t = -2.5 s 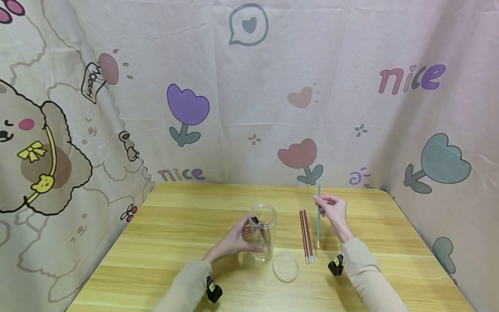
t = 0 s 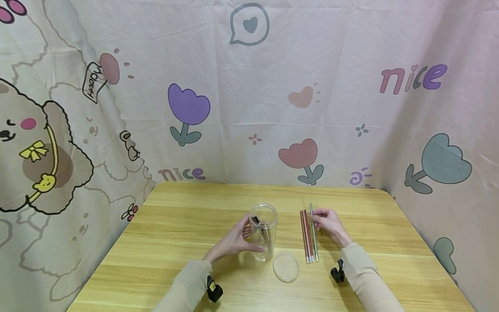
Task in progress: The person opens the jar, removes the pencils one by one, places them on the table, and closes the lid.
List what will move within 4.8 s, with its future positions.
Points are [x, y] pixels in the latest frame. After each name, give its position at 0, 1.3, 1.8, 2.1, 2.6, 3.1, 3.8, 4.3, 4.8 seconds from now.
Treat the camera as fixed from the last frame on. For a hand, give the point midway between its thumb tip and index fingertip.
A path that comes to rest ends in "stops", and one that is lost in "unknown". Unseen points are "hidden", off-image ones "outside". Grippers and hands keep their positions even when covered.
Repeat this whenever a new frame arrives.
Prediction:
right hand: [307, 218] [306, 223] [306, 223] [306, 224] [307, 221] [302, 214] [288, 207] [281, 207] [271, 215]

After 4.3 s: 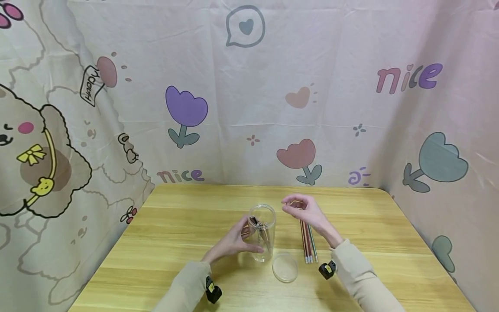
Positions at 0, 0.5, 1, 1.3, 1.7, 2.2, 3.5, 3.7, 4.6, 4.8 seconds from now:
yellow pencil: hidden hidden hidden hidden hidden hidden [270, 228] [271, 223] [279, 202] [283, 192]
right hand: [279, 207] [269, 215] [264, 223] [261, 227] [261, 228] [261, 229] [268, 206] [269, 201] [277, 181] [283, 172]

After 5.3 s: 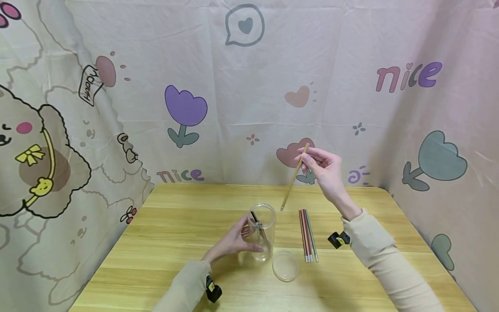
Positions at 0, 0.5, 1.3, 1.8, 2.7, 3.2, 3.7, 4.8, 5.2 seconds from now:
yellow pencil: [294, 178] [305, 190] [315, 215] [318, 223] [319, 230] [318, 232] [316, 232] stops
right hand: [295, 154] [300, 165] [306, 192] [310, 200] [312, 208] [311, 211] [310, 213] [307, 216] [307, 217]

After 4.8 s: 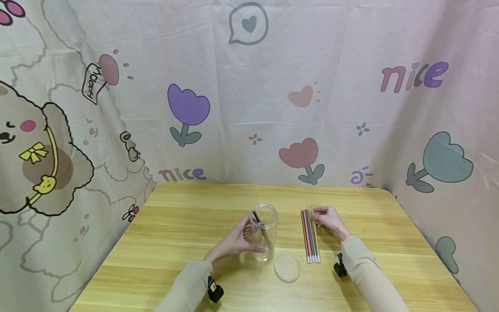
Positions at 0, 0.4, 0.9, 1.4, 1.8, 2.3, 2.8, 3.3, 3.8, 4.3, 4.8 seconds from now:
right hand: [309, 217] [310, 218] [310, 218] [310, 218] [310, 215] [309, 208] [303, 199] [292, 195] [281, 198] [270, 210] [264, 224]

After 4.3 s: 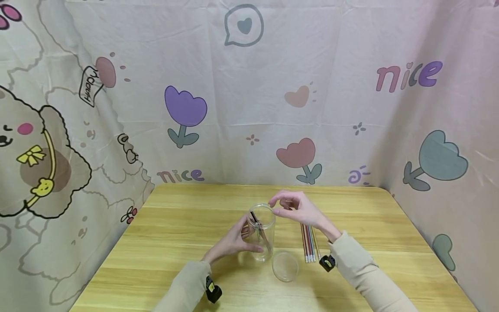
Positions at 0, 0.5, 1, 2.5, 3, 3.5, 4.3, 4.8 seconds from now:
red pencil: hidden hidden hidden [265, 238] [266, 235] [268, 224] [277, 208] [284, 198]
right hand: [267, 210] [261, 224] [259, 228] [259, 228] [261, 218] [268, 202] [274, 193] [286, 182]

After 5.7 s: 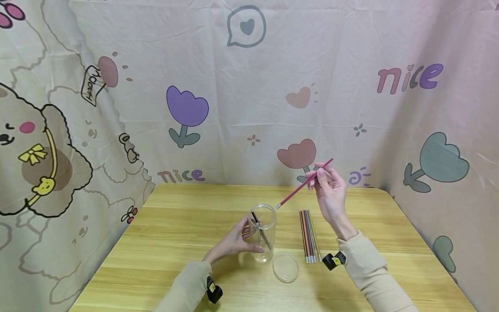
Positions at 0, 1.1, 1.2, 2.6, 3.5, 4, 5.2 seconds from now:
red pencil: [305, 183] [320, 190] [320, 191] [323, 211] [321, 222] [320, 228] [318, 233]
right hand: [315, 167] [319, 174] [319, 175] [318, 196] [316, 207] [314, 214] [312, 221]

